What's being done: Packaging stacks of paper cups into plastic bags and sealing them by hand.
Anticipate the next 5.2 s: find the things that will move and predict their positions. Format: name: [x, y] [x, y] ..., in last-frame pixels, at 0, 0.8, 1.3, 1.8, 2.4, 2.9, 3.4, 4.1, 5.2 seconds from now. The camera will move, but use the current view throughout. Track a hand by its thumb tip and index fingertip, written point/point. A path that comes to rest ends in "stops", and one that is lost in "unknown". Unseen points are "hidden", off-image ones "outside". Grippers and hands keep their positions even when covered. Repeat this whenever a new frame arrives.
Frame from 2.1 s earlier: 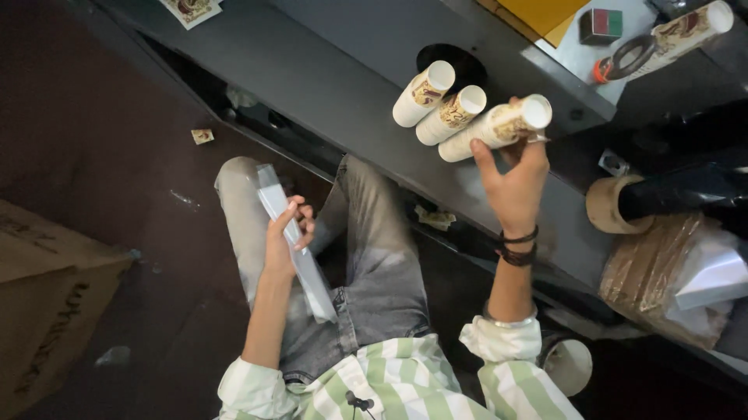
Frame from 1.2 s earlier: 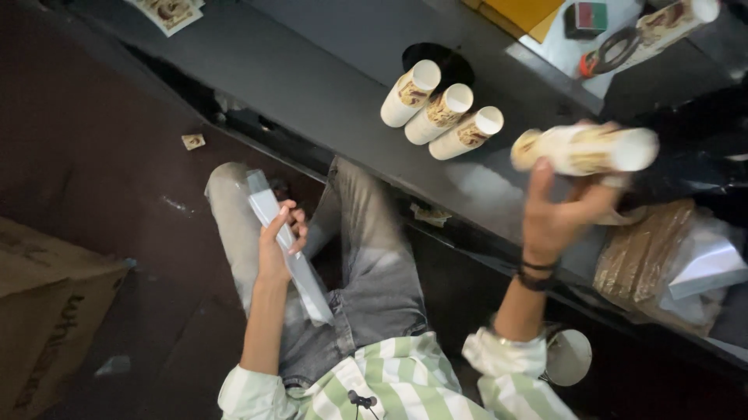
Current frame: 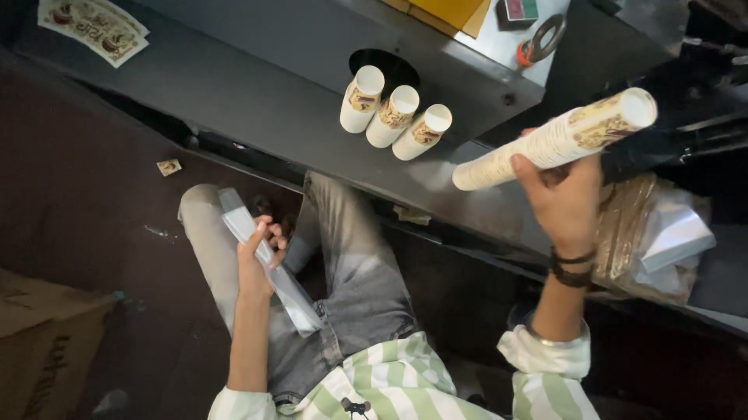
bundle of clear plastic bags: [269, 262] [268, 262] [268, 262] [270, 260] [269, 259] [269, 258] [300, 257] [272, 242] [347, 321]
stack of paper cups: [549, 140] [503, 111] [442, 143] stops
stack of paper cups: hidden hidden [601, 134] [490, 158] [474, 163] stops
stack of paper cups: hidden hidden hidden hidden [542, 156] [525, 127] hidden hidden [512, 127]
clear plastic bag: hidden hidden hidden hidden hidden hidden hidden [321, 255] [359, 323]
left hand: [261, 225]/[267, 220] [260, 226]/[266, 220] [259, 226]/[264, 221] [261, 224]/[267, 218] [262, 224]/[267, 219] [261, 223]/[265, 217] [316, 264]/[303, 244] [281, 260]/[285, 248] [351, 327]/[355, 315]
right hand: [517, 158]/[546, 127] [457, 149]/[485, 122] [513, 158]/[567, 125] [472, 174]/[507, 138] [501, 167]/[548, 135] [508, 136]/[548, 118] unknown

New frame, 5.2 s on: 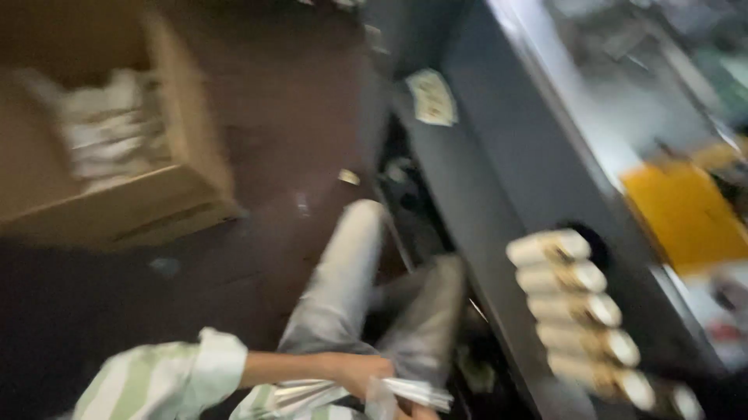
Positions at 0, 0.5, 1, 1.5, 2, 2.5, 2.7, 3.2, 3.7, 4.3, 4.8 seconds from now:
bundle of clear plastic bags: [380, 391] [574, 374] [415, 329] [374, 300] [204, 252] [407, 293] [386, 328] [380, 318] [380, 333] [531, 344] [383, 350]
stack of paper cups: [587, 342] [587, 342] [587, 342] [587, 342] [587, 342] [587, 342] [587, 342] [587, 342] [587, 342] [587, 342] [346, 354]
stack of paper cups: [600, 378] [600, 378] [405, 343] [381, 345] [153, 155] hidden hidden hidden hidden hidden hidden
clear plastic bag: [383, 402] [636, 408] [405, 343] [380, 339] [152, 155] hidden hidden hidden hidden hidden hidden
clear plastic bag: hidden hidden hidden hidden hidden hidden [430, 326] [377, 329] [342, 319] [580, 374] [354, 354]
left hand: [379, 399]/[389, 393] [623, 375]/[620, 377] [445, 332]/[444, 337] [383, 317]/[395, 308] [208, 228]/[229, 219] [396, 317]/[406, 283] [414, 329]/[415, 324] [404, 317]/[406, 315] [390, 336]/[389, 336] [575, 353]/[573, 347] [418, 341]/[413, 345]
right hand: [403, 378]/[402, 362] [667, 392]/[671, 388] [446, 350]/[430, 349] [449, 283]/[433, 282] [465, 302]/[461, 291] [411, 308]/[413, 311] [453, 321]/[442, 338] [429, 316]/[424, 300] [412, 354]/[402, 361] [630, 364]/[633, 360] [408, 364]/[394, 362]

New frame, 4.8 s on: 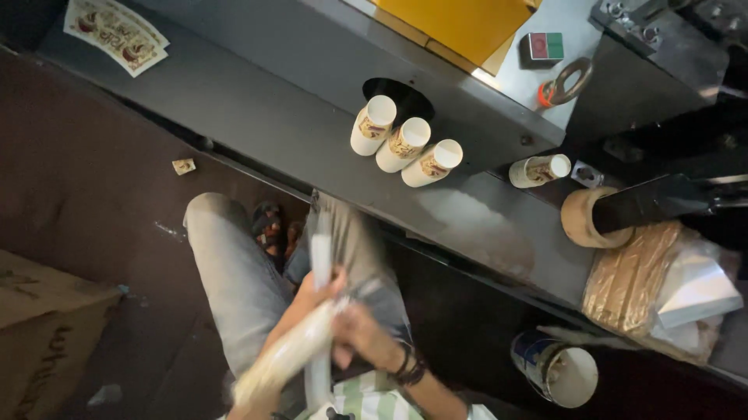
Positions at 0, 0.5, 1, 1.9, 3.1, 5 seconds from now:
bundle of clear plastic bags: [319, 315] [272, 321] [282, 311] [301, 292] [343, 265] hidden
stack of paper cups: [286, 354] [305, 349] hidden hidden hidden hidden
clear plastic bag: [292, 348] [304, 337] hidden hidden hidden hidden
clear plastic bag: hidden hidden hidden [346, 334] [376, 311] hidden
left hand: [340, 281]/[343, 283] [290, 313]/[301, 303] [250, 300]/[240, 279] [323, 277]/[330, 274] [377, 268]/[381, 267] unknown
right hand: [342, 312]/[333, 318] [312, 260]/[303, 250] [326, 264]/[313, 255] [372, 288]/[370, 310] [412, 259]/[408, 258] [453, 241]/[447, 229]

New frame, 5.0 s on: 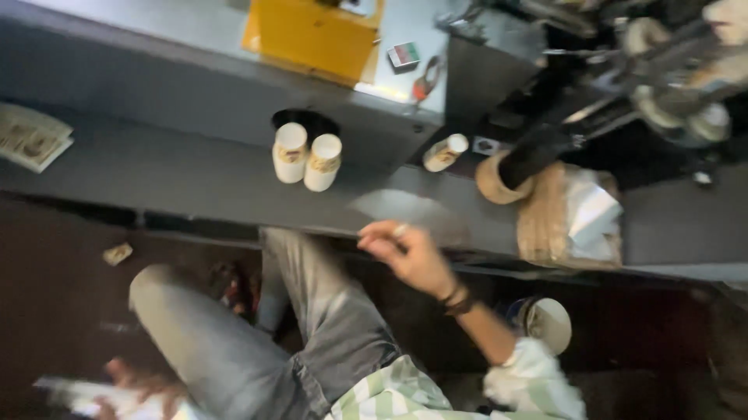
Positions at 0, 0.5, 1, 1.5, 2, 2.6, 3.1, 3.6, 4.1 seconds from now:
bundle of clear plastic bags: hidden [206, 314] [206, 319] [138, 302] [288, 336] [257, 339] [256, 332] stops
stack of paper cups: hidden [720, 8] [463, 185] [241, 337] [387, 234] [388, 133] [377, 130] [334, 180] [334, 180]
stack of paper cups: hidden hidden hidden hidden hidden hidden hidden [424, 138] [370, 179]

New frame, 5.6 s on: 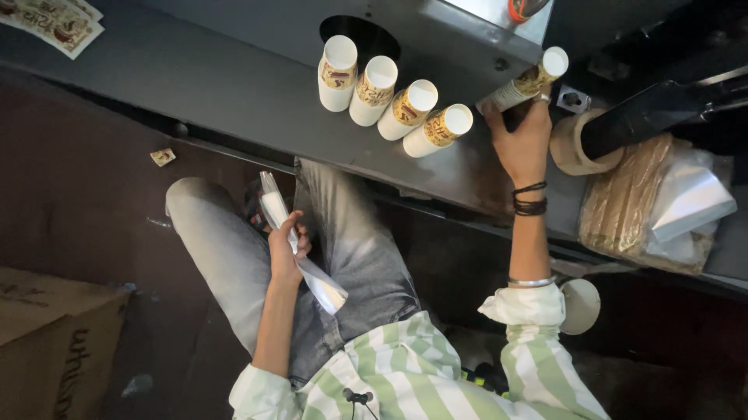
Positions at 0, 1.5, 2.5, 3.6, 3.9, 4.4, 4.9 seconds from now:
bundle of clear plastic bags: [299, 247] [298, 249] [304, 261] [316, 273] [310, 295] [349, 312] [439, 247]
stack of paper cups: [522, 84] [475, 143] [478, 142] [478, 142] [478, 142] [478, 142] [493, 185]
clear plastic bag: hidden hidden hidden [246, 270] [275, 247] [350, 323] [509, 165]
left hand: [293, 216]/[300, 214] [295, 227]/[300, 216] [308, 231]/[312, 237] [317, 243]/[328, 238] [305, 253]/[314, 254] [381, 307]/[374, 300] [455, 194]/[458, 194]
right hand: [490, 103]/[520, 84] [452, 156]/[509, 115] [407, 219]/[423, 194] [335, 231]/[317, 229] [345, 229]/[344, 238] [381, 307]/[367, 299] [522, 155]/[507, 149]

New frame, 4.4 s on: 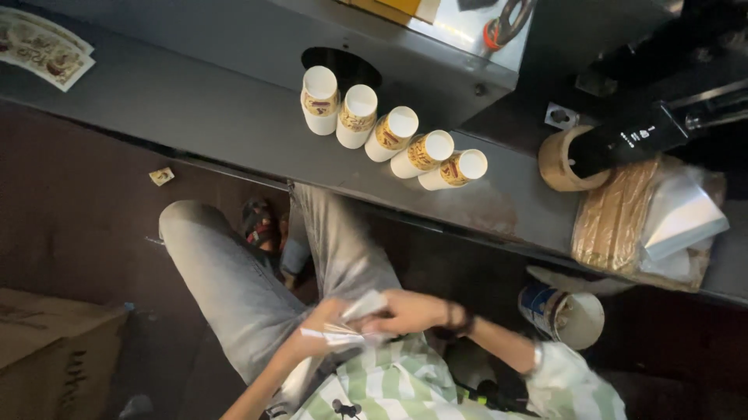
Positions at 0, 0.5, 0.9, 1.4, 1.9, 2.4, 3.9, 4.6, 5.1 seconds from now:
bundle of clear plastic bags: [339, 327] [423, 262] [336, 291] [268, 332] outside [271, 284] [339, 352] [378, 269] [270, 308]
stack of paper cups: [453, 170] [473, 201] [332, 337] [304, 338] outside hidden hidden hidden hidden
stack of paper cups: [422, 154] [422, 154] [422, 154] [422, 154] [422, 154] [422, 154] [422, 154] [432, 180] [328, 369]
clear plastic bag: [339, 338] [489, 181] [337, 330] [301, 331] outside hidden hidden hidden hidden
clear plastic bag: hidden hidden hidden hidden hidden hidden [351, 380] [432, 180] [321, 367]
left hand: [370, 322]/[364, 314] [436, 210]/[440, 209] [354, 274]/[358, 269] [277, 325]/[293, 308] outside [266, 326]/[239, 293] [354, 352]/[354, 344] [381, 215]/[389, 208] [299, 315]/[305, 302]
right hand: [369, 322]/[355, 314] [502, 170]/[488, 163] [371, 283]/[369, 274] [295, 263]/[284, 256] [298, 245]/[289, 236] [298, 258]/[305, 260] [354, 358]/[348, 353] [419, 185]/[430, 170] [326, 305]/[323, 317]

